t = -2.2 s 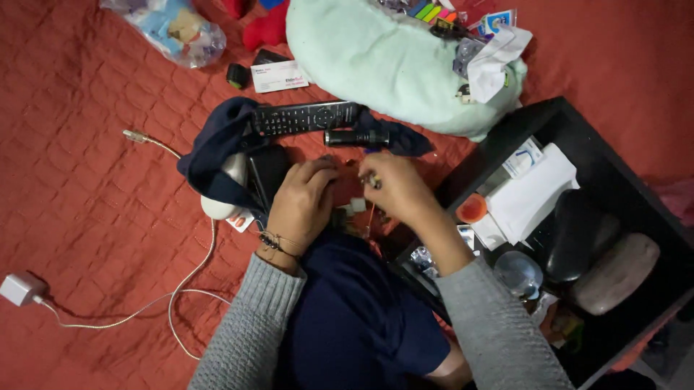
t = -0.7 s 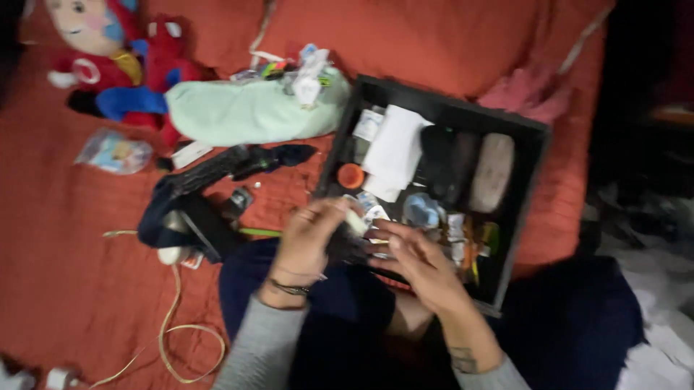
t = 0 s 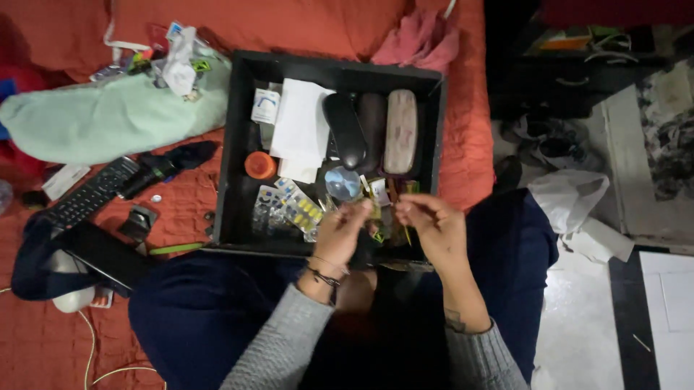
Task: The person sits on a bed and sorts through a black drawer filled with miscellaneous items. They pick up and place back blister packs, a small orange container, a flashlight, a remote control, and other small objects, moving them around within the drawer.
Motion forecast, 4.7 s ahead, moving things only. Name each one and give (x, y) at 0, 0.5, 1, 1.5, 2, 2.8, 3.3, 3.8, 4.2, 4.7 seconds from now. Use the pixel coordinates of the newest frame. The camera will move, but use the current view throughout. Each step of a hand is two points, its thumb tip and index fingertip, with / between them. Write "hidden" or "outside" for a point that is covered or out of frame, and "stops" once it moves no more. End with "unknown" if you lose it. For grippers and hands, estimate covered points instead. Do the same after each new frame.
lime green stick: (176, 249) (176, 249) (164, 238) (152, 227) (140, 215) (158, 212) (159, 212) (146, 214) (187, 206) hidden
small clear plastic wrapper: hidden hidden hidden hidden (164, 222) (173, 211) (173, 212) (161, 212) (202, 211) (218, 232)
small round metal pieces: (209, 223) (209, 223) (209, 223) hidden hidden hidden hidden (165, 215) (215, 214) (285, 212)
left hand: (371, 203)/(374, 214) (331, 193)/(335, 200) (173, 237)/(161, 222) (192, 228)/(193, 233) (154, 224)/(141, 218) (170, 222)/(156, 215) (173, 225)/(158, 214) (162, 222)/(152, 217) (199, 218)/(191, 194) (213, 236)/(207, 225)
right hand: (405, 205)/(402, 196) (359, 244)/(356, 222) (285, 219)/(280, 197) (218, 211)/(212, 174) (201, 230)/(191, 194) (207, 217)/(212, 217) (210, 222)/(210, 213) (172, 211)/(156, 210) (286, 184)/(278, 182) (325, 168)/(274, 190)

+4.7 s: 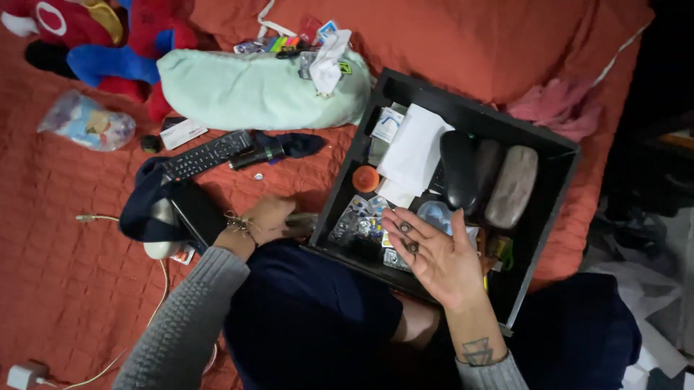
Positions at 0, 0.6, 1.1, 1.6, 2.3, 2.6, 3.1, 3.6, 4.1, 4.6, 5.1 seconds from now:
lime green stick: hidden hidden hidden hidden (235, 168) (352, 194) (395, 209) (391, 210) (387, 209) (385, 206) (396, 210)
thin orange stick: hidden hidden hidden hidden hidden (375, 243) (407, 222) (405, 257) (410, 254) (404, 260) hidden
small clear plastic wrapper: (300, 222) (295, 203) (305, 212) (297, 217) (232, 188) (339, 209) (384, 218) (383, 220) (376, 218) (377, 215) (382, 219)
small black packet: hidden hidden hidden hidden (258, 188) (294, 200) (357, 222) (426, 246) (429, 245) (446, 246) (440, 243)
small round metal pieces: (409, 237) (412, 240) (440, 240) hidden hidden hidden hidden hidden hidden hidden hidden
left hand: (296, 225)/(292, 213) (281, 213)/(282, 186) (293, 209)/(302, 201) (283, 217)/(287, 210) (255, 180)/(239, 173) (380, 215)/(362, 207) (420, 223)/(411, 210) (413, 224)/(406, 206) (408, 220)/(401, 204) (404, 212)/(399, 200) (402, 216)/(407, 201)
right hand: (462, 208)/(398, 211) (461, 213)/(401, 215) (466, 225)/(435, 220) (469, 242)/(457, 234) (435, 256)/(438, 246) (411, 256)/(414, 242) (409, 267)/(411, 258) (453, 228)/(420, 243) (450, 238)/(416, 252) (468, 232)/(432, 243) (440, 253)/(454, 230)

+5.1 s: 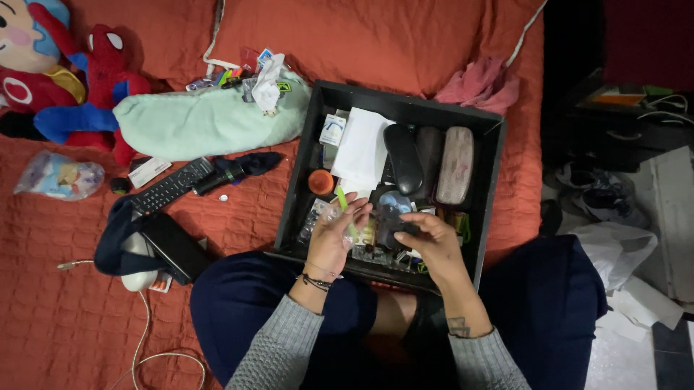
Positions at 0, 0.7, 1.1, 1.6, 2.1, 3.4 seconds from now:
lime green stick: (344, 204) (355, 211) (353, 214) (359, 228) (353, 225) (407, 219)
small clear plastic wrapper: (333, 214) (343, 221) (341, 224) (343, 231) (340, 230) (405, 244)
left hand: (349, 209)/(353, 194) (376, 228)/(369, 211) (372, 221)/(363, 232) (384, 233)/(376, 232) (382, 230)/(374, 232) (409, 217)/(432, 195)
right hand: (394, 237)/(404, 214) (401, 228)/(405, 207) (400, 228)/(403, 222) (380, 230)/(381, 224) (398, 220)/(389, 225) (461, 229)/(457, 220)

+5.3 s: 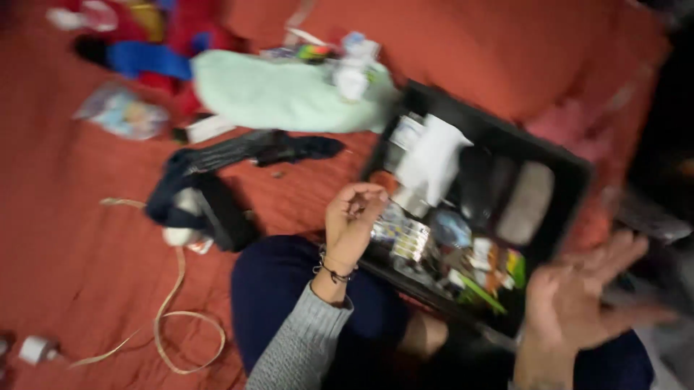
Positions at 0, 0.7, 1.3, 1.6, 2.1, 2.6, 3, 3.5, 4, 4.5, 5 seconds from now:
black flashlight: (276, 155) (276, 155) (299, 145) (320, 158) (328, 169) (395, 188) (399, 185) (401, 188) (458, 234) (460, 262) (455, 242)
small navy cloth: (317, 146) (317, 146) (362, 172) (397, 189) (471, 225) (486, 185) (480, 177) stops
small blue clip-like item: hidden hidden hidden hidden hidden (423, 211) (412, 217) (407, 224) hidden hidden hidden
left hand: (386, 199)/(383, 193) (280, 171)/(275, 157) (301, 161)/(289, 156) (303, 170)/(302, 161) (364, 177)/(363, 187) (422, 210)/(410, 208) (413, 210)/(412, 200) (410, 214)/(413, 203) (464, 258)/(464, 249) (451, 268)/(457, 248) (453, 257)/(444, 230)
right hand: (644, 309)/(626, 239) (320, 164)/(312, 156) (381, 163)/(375, 158) (417, 190)/(414, 183) (505, 218)/(483, 212) (505, 197)/(522, 188) (431, 220)/(440, 199) (428, 219)/(434, 208) (510, 236)/(511, 233) (460, 274)/(480, 246) (480, 252)/(496, 247)

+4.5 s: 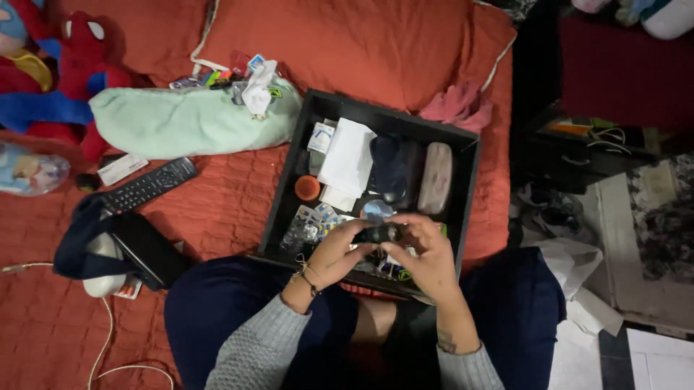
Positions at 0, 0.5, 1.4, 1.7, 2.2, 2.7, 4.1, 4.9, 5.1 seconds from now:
black flashlight: (376, 233) (369, 217) (361, 221) (367, 162) (301, 155) (347, 161) (426, 232) (422, 226) (423, 225)
black flashlight cap with green button: (88, 182) (88, 182) (88, 182) (88, 182) (166, 186) (273, 191) (381, 219) stops
left hand: (378, 244)/(379, 225) (373, 232)/(361, 210) (357, 226)/(358, 204) (270, 194)/(256, 169) (100, 178)/(97, 171) (259, 180)/(277, 176) (379, 226)/(375, 208) stops
right hand: (381, 245)/(392, 216) (394, 222)/(406, 214) (363, 223)/(377, 189) (361, 176)/(366, 140) (288, 154)/(281, 138) (359, 162)/(338, 150) (392, 228)/(399, 222) (389, 232)/(397, 232) (390, 231)/(396, 230)

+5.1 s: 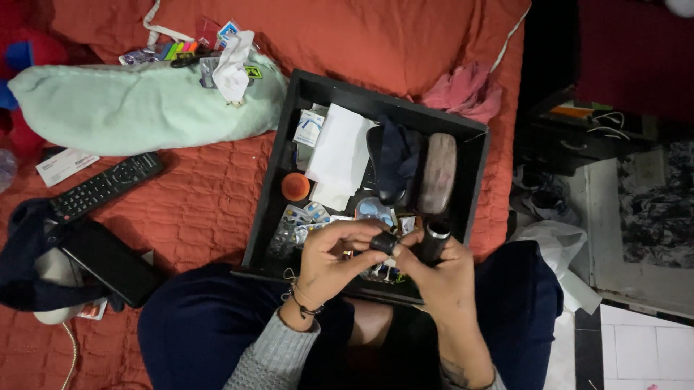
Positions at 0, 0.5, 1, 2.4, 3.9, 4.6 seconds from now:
black flashlight: (433, 243) (423, 262) (423, 249) (426, 255) (414, 251) (432, 265)
left hand: (384, 255)/(377, 233) (371, 245)/(375, 226) (365, 241)/(373, 221) (367, 230)/(370, 222) (399, 250)/(364, 220) (372, 237)/(371, 230)
right hand: (395, 249)/(402, 249) (386, 250)/(391, 246) (385, 253)/(391, 255) (386, 235)/(397, 232) (388, 237)/(391, 229) (383, 245)/(398, 234)

